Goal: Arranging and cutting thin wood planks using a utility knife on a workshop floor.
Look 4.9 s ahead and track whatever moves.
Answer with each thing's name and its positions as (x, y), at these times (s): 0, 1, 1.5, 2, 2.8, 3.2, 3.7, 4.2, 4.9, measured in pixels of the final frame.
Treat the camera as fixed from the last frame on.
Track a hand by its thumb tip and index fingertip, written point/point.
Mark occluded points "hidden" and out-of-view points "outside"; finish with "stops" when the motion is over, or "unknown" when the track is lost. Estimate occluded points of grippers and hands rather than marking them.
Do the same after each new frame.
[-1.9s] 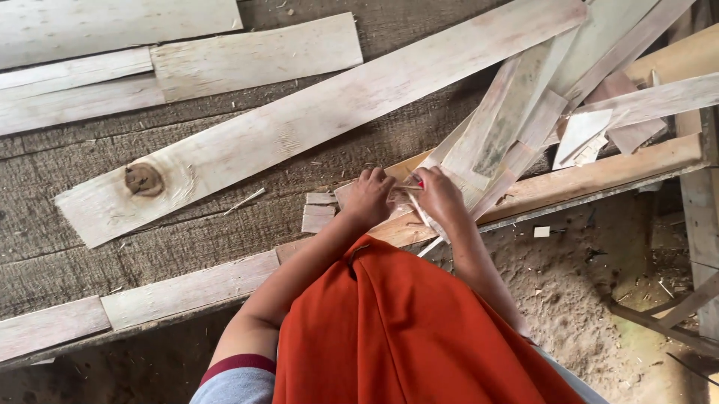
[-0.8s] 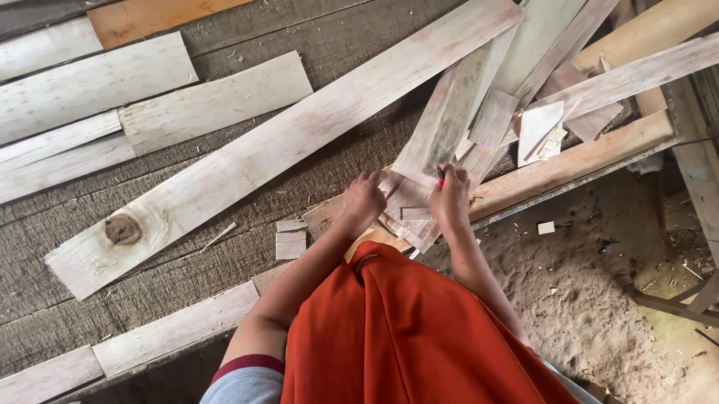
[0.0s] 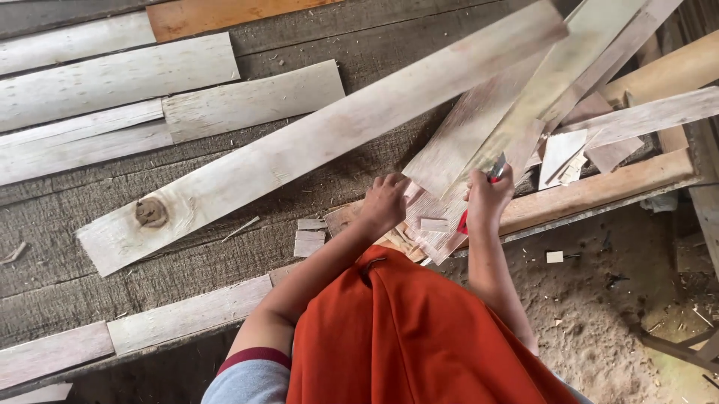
red utility knife: (481, 193) (287, 240) (272, 257) (266, 281) (297, 272) (314, 272) (313, 272) (326, 265) (303, 260)
narrow weathered wooden straightedge: (534, 99) (209, 204) (219, 212) (187, 202) (187, 194) (217, 201) (221, 206) (235, 217) (242, 214)
left hand: (404, 199)/(408, 181) (220, 225)/(206, 211) (233, 214)/(218, 189) (219, 216)/(190, 189) (207, 203)/(169, 182) (230, 207)/(219, 184) (245, 210)/(231, 182) (248, 211)/(232, 184) (251, 212)/(234, 182)
right hand: (477, 176)/(497, 162) (268, 245)/(256, 219) (254, 262)/(250, 233) (246, 280)/(233, 249) (231, 271)/(238, 221) (254, 265)/(257, 219) (252, 269)/(258, 222) (259, 270)/(264, 222) (271, 262)/(266, 220)

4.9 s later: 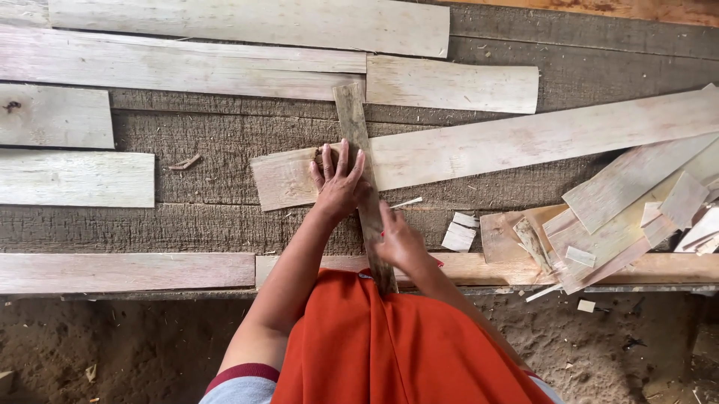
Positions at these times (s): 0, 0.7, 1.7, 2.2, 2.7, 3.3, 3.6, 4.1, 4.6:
red utility knife: (410, 249) (410, 204) (395, 207) (404, 251) (389, 192) (398, 215) (401, 240) (400, 218) (390, 198)
right hand: (376, 240)/(383, 198) (390, 168)/(394, 170) (378, 170)/(383, 168) (386, 212)/(390, 209) (377, 158)/(380, 159) (379, 179)/(386, 179) (384, 202)/(388, 202) (386, 181)/(392, 180) (374, 162)/(380, 161)

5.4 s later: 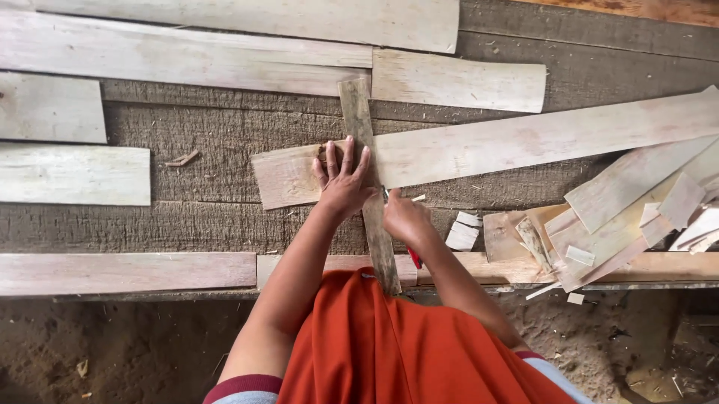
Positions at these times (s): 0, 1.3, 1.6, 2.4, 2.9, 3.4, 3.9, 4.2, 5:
red utility knife: (409, 247) (398, 211) (399, 222) (415, 261) (427, 238) stops
narrow weathered wooden straightedge: (370, 186) (368, 182) (366, 183) (366, 184) (367, 188) (400, 183) (426, 187) stops
long pale wood plank: (500, 144) (500, 144) (500, 144) (500, 144) (500, 144) (500, 144) (503, 144) (506, 150) (549, 145)
left hand: (375, 191)/(366, 149) (369, 188)/(365, 147) (373, 187)/(363, 146) (372, 188)/(363, 146) (348, 173)/(354, 156) (341, 193)/(339, 188) (287, 180)/(253, 163) (261, 162)/(266, 160) (339, 178)/(344, 170)
right hand: (388, 206)/(394, 201) (377, 175)/(385, 175) (379, 186)/(383, 187) (389, 222)/(396, 219) (359, 203)/(380, 183) (402, 205)/(414, 179) (363, 196)/(368, 163) (362, 198)/(377, 159) (371, 201)/(379, 161)

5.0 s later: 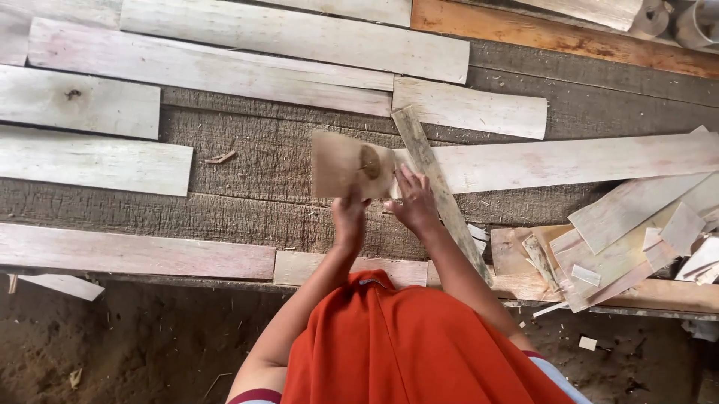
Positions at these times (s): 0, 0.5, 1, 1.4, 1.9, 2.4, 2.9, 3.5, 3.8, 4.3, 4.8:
red utility knife: (443, 232) (443, 232) (443, 232) (424, 210) (411, 209) (410, 225) (422, 231) (458, 212) (543, 198) (479, 207) (478, 204)
narrow weathered wooden straightedge: (443, 196) (443, 196) (440, 184) (451, 180) (451, 180) (451, 180) (451, 180) (451, 180) (451, 180) (444, 189) (455, 196)
long pale wood plank: (556, 162) (556, 159) (558, 154) (558, 154) (558, 154) (558, 154) (558, 154) (558, 154) (558, 154) (552, 150) (542, 155)
short wood offcut with large knot: (354, 166) (334, 186) (331, 183) (330, 180) (329, 181) (328, 181) (331, 179) (380, 198) (441, 215) (520, 245) (520, 245)
left hand: (361, 178)/(365, 173) (331, 201)/(341, 203) (383, 196)/(384, 170) (383, 190)/(390, 165) (385, 192)/(389, 163) (384, 192)/(387, 165) (370, 190)/(369, 147) (391, 199)/(380, 149) (421, 202)/(425, 195) (393, 181)/(383, 163) (385, 176)/(370, 167)
right hand: (388, 206)/(396, 169) (399, 196)/(400, 170) (437, 199)/(436, 197) (417, 224)/(428, 209) (399, 203)/(404, 198) (397, 211)/(403, 206) (407, 212)/(410, 212) (428, 197)/(437, 184) (489, 194)/(505, 184) (426, 212)/(452, 194) (437, 209)/(456, 185)

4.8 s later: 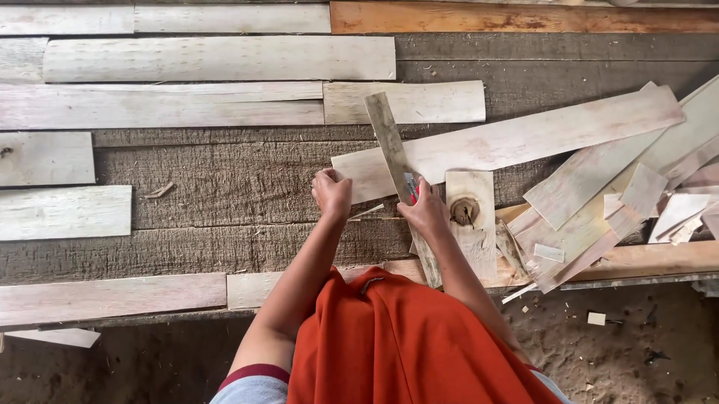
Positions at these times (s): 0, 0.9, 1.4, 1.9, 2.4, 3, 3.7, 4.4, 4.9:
red utility knife: (413, 191) (419, 203) (450, 187) (421, 179) (349, 195) (347, 179) (289, 175) (268, 172) (259, 167)
narrow weathered wooden straightedge: (403, 189) (372, 215) (368, 219) (390, 231) stops
long pale wood plank: (508, 139) (472, 141) (494, 137) (474, 132) (375, 156) (373, 162) (366, 155) (373, 158) (355, 153)
left hand: (350, 182)/(336, 176) (303, 170)/(298, 166) (299, 172)/(293, 165) (325, 177)/(315, 173) (277, 179)/(283, 178) (267, 181)/(281, 190) (214, 190)/(176, 175) (173, 172)/(163, 151) (175, 170)/(166, 148)
right hand: (401, 206)/(418, 180) (411, 212)/(418, 203) (451, 163)/(459, 169) (421, 156)/(437, 159) (335, 204)/(343, 198) (345, 185)/(348, 175) (277, 174)/(282, 169) (268, 171)/(269, 167) (258, 165)/(258, 160)

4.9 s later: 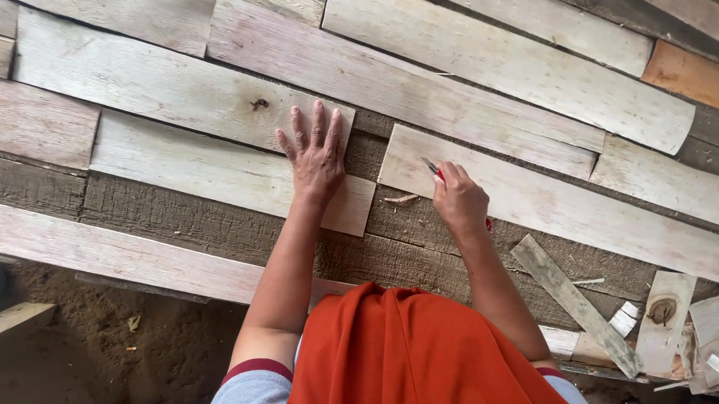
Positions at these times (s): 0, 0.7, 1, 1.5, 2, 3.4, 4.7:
red utility knife: (445, 181) (417, 168) (416, 168) (427, 173) (414, 187) (418, 185) (480, 195)
long pale wood plank: (556, 206) (524, 193) (522, 193) (522, 191) (522, 189) (521, 192) (533, 195)
small brown wood splinter: (401, 199) (401, 199) (401, 199) (401, 199) (385, 168) (384, 204) (384, 204)
left hand: (339, 142)/(338, 111) (333, 143)/(338, 110) (348, 143)/(338, 109) (347, 145)/(336, 109) (347, 145)/(338, 110) (350, 154)/(347, 119) (370, 159)/(375, 129)
right hand: (442, 176)/(440, 167) (407, 160)/(409, 150) (405, 160)/(406, 151) (418, 163)/(418, 156) (396, 178)/(401, 172) (398, 183)/(403, 156) (480, 206)/(482, 195)

